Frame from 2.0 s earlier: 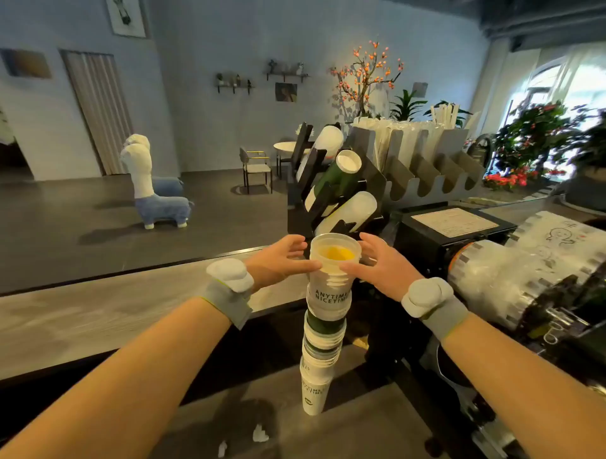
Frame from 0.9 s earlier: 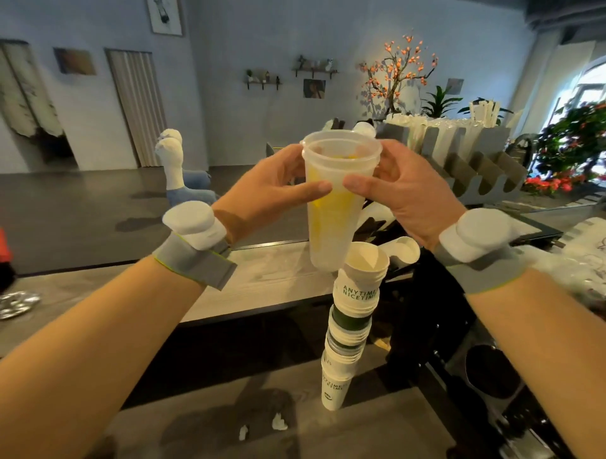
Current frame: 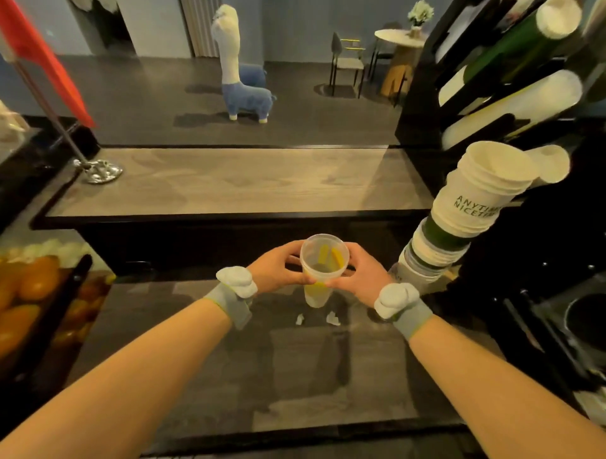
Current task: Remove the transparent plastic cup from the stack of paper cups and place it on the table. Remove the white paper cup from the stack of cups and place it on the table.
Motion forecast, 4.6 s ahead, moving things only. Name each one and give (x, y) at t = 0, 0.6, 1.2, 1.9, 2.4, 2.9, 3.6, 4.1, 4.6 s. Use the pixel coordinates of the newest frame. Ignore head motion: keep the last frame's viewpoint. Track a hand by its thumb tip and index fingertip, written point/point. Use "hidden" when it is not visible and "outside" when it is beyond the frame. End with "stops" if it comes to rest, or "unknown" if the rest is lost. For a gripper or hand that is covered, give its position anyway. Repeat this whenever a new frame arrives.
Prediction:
clear plastic cup with yellow print: (322, 268) (317, 271) (318, 283) stops
white paper cups with green lettering: (483, 191) (483, 191) (483, 191) (483, 191) (484, 185) (537, 97) (287, 209) (248, 267) (250, 280)
left hand: (318, 280)/(318, 245) (311, 286)/(308, 259) (311, 279)/(302, 243) (454, 205)/(441, 165) (479, 190)/(470, 159) (522, 107)/(502, 63) (282, 221)/(281, 178) (245, 285)/(245, 255) (245, 297)/(240, 270)
right hand: (320, 282)/(331, 248) (320, 287)/(328, 258) (336, 284)/(346, 257) (492, 227)/(515, 211) (477, 195)/(504, 168) (535, 99)/(574, 61) (285, 221)/(302, 178) (247, 285)/(262, 252) (249, 297)/(264, 267)

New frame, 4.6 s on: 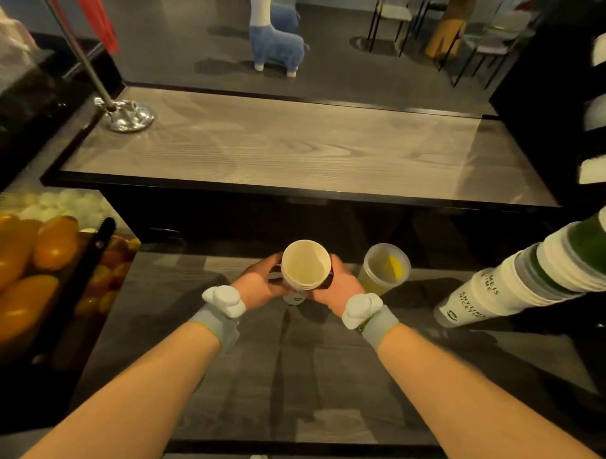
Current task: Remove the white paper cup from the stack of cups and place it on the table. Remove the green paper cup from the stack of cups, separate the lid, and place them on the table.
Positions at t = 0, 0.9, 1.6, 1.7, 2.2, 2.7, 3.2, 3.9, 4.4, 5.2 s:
white paper cups with green lettering: (303, 271) (322, 287) stops
green paper cups: (587, 246) (587, 246) (587, 246) (601, 250) (595, 238) outside outside (558, 204) (386, 331) (354, 308)
clear plastic cup with dark lettering: (560, 264) (560, 264) (560, 264) (563, 273) (555, 267) (572, 261) outside (495, 261) (365, 354) (372, 341)
clear plastic cup with colorful print: outside outside outside outside outside outside outside outside (402, 315) (348, 282)
left hand: (296, 290)/(289, 255) (320, 240)/(305, 200) outside/(585, 192) outside/(576, 199) outside outside outside outside (404, 369)/(389, 297) (364, 333)/(340, 274)
right hand: (301, 291)/(318, 255) (378, 257)/(392, 214) outside outside outside outside outside (586, 249)/outside (391, 372)/(408, 318) (370, 370)/(390, 324)

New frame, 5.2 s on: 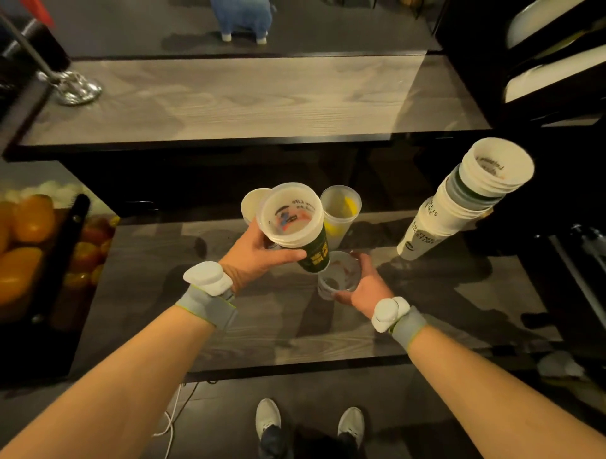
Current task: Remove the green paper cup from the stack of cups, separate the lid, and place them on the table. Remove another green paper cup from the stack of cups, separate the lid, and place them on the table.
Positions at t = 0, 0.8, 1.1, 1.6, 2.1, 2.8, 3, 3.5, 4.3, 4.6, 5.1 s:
green paper cups: (305, 240) (281, 265) (274, 268) (268, 274) (254, 271) (262, 267) (266, 275) stops
clear plastic cup with colorful print: (291, 214) (286, 230) (291, 234) (317, 209) (347, 252) (344, 272) (350, 272) stops
clear plastic cup with colorful print: (494, 165) (494, 165) (494, 165) (494, 165) (494, 165) (494, 165) (494, 165) (497, 163) (502, 161) (508, 152) (505, 152)
left hand: (306, 253)/(289, 211) (296, 271)/(285, 215) (292, 278)/(286, 224) (283, 280)/(274, 225) (259, 292)/(240, 245) (267, 288)/(243, 238) (247, 252)/(230, 220) (417, 172)/(405, 138) (481, 183)/(477, 143) (487, 176)/(480, 136) (481, 175)/(477, 136)
right hand: (329, 295)/(348, 256) (274, 260)/(282, 184) (278, 251)/(291, 197) (324, 187)/(341, 151) (340, 256)/(353, 211) (331, 284)/(351, 236) (333, 258)/(353, 215) (489, 145)/(536, 96) (486, 189)/(510, 163) (492, 181)/(515, 154) (485, 184)/(508, 155)

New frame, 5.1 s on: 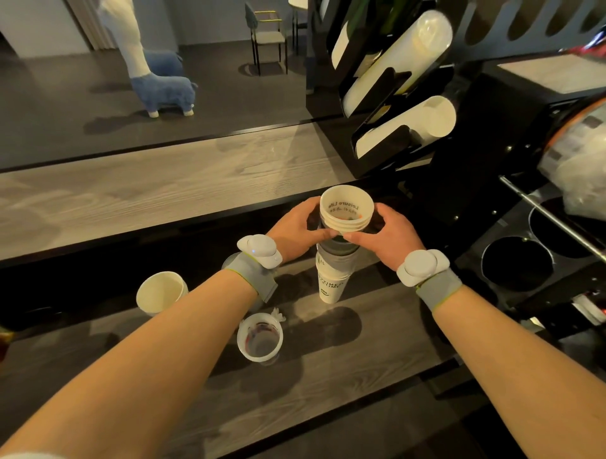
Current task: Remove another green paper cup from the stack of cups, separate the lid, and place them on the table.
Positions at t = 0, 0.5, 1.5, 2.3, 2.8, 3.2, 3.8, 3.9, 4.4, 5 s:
green paper cups: (344, 228) (345, 190) (166, 279) (118, 267) (107, 288) (94, 324) (131, 360) (131, 366) (149, 352) (149, 352)
clear plastic cup with colorful print: (346, 209) (349, 154) (198, 215) (257, 303) (264, 341) (261, 347) stops
left hand: (337, 230)/(329, 195) (344, 200)/(328, 150) (191, 278)/(177, 201) (127, 270)/(82, 217) (112, 290)/(72, 239) (104, 331)/(69, 282) (139, 377)/(116, 327) (140, 380)/(128, 332) (128, 331)/(126, 297) (302, 262)/(298, 236)
right hand: (344, 235)/(360, 205) (348, 189)/(369, 157) (179, 212)/(211, 164) (238, 310)/(257, 258) (256, 364)/(265, 304) (127, 337)/(146, 277) (134, 374)/(142, 324) (131, 384)/(130, 339) (166, 345)/(174, 297) (335, 235)/(366, 193)

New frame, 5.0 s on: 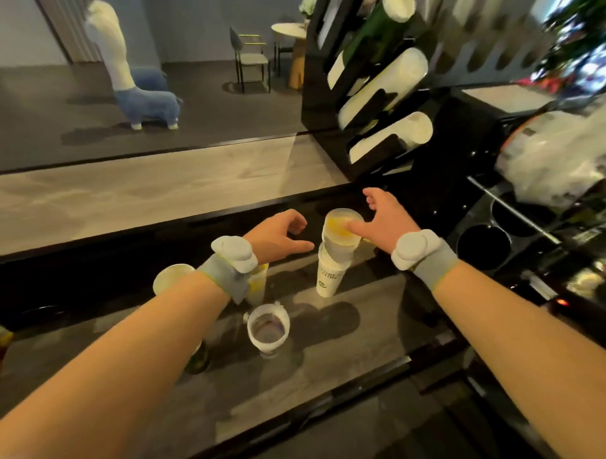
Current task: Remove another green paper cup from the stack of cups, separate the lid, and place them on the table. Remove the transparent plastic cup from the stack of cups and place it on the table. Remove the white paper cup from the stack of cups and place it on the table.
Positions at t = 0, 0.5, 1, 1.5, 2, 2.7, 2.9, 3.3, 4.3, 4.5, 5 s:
clear plastic cup with yellow print: (342, 229) (344, 227) (343, 185) (260, 208) (246, 241) (246, 260) stops
white paper cups: (336, 253) (336, 253) (336, 253) (336, 253) (336, 253) (336, 253) (336, 253) (339, 240) (336, 231) (335, 213) (293, 205)
left hand: (312, 245)/(306, 224) (338, 238)/(329, 212) (334, 187)/(325, 153) (260, 212)/(252, 178) (248, 249)/(236, 216) (246, 259)/(239, 230) (269, 240)/(267, 228) (327, 247)/(313, 218) (336, 244)/(323, 215) (332, 223)/(320, 195) (276, 184)/(274, 175)
right hand: (340, 221)/(363, 188) (343, 243)/(353, 222) (342, 179)/(358, 149) (262, 206)/(274, 176) (247, 254)/(254, 222) (261, 254)/(268, 220) (290, 219)/(300, 191) (336, 246)/(362, 217) (335, 245)/(351, 224) (335, 224)/(350, 200) (304, 185)/(311, 171)

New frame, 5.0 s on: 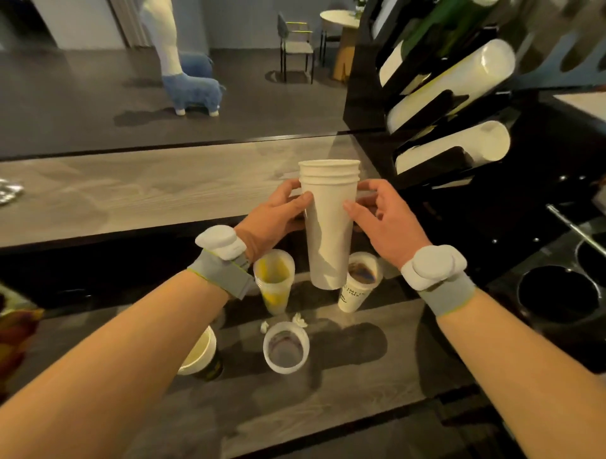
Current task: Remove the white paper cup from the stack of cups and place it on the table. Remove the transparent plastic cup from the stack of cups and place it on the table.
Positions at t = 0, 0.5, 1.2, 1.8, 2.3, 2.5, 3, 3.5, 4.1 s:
white paper cups: (329, 222) (213, 232) (160, 253) (187, 282) (193, 284) stops
clear plastic cup with colorful print: (363, 271) (363, 271) (363, 271) (363, 271) (363, 271) (362, 271) (361, 272) (361, 261) (340, 250)
left hand: (313, 196)/(311, 184) (211, 215)/(205, 186) (163, 262)/(153, 227) (188, 298)/(179, 258) (198, 270)/(197, 246) (266, 260)/(266, 244) (347, 287)/(333, 255) (354, 279)/(346, 246) (335, 260)/(330, 217)
right hand: (345, 201)/(354, 184) (226, 209)/(251, 187) (171, 258)/(190, 225) (191, 300)/(204, 265) (239, 263)/(251, 232) (302, 248)/(313, 228) (353, 293)/(378, 255) (354, 272)/(373, 245) (336, 248)/(351, 213)

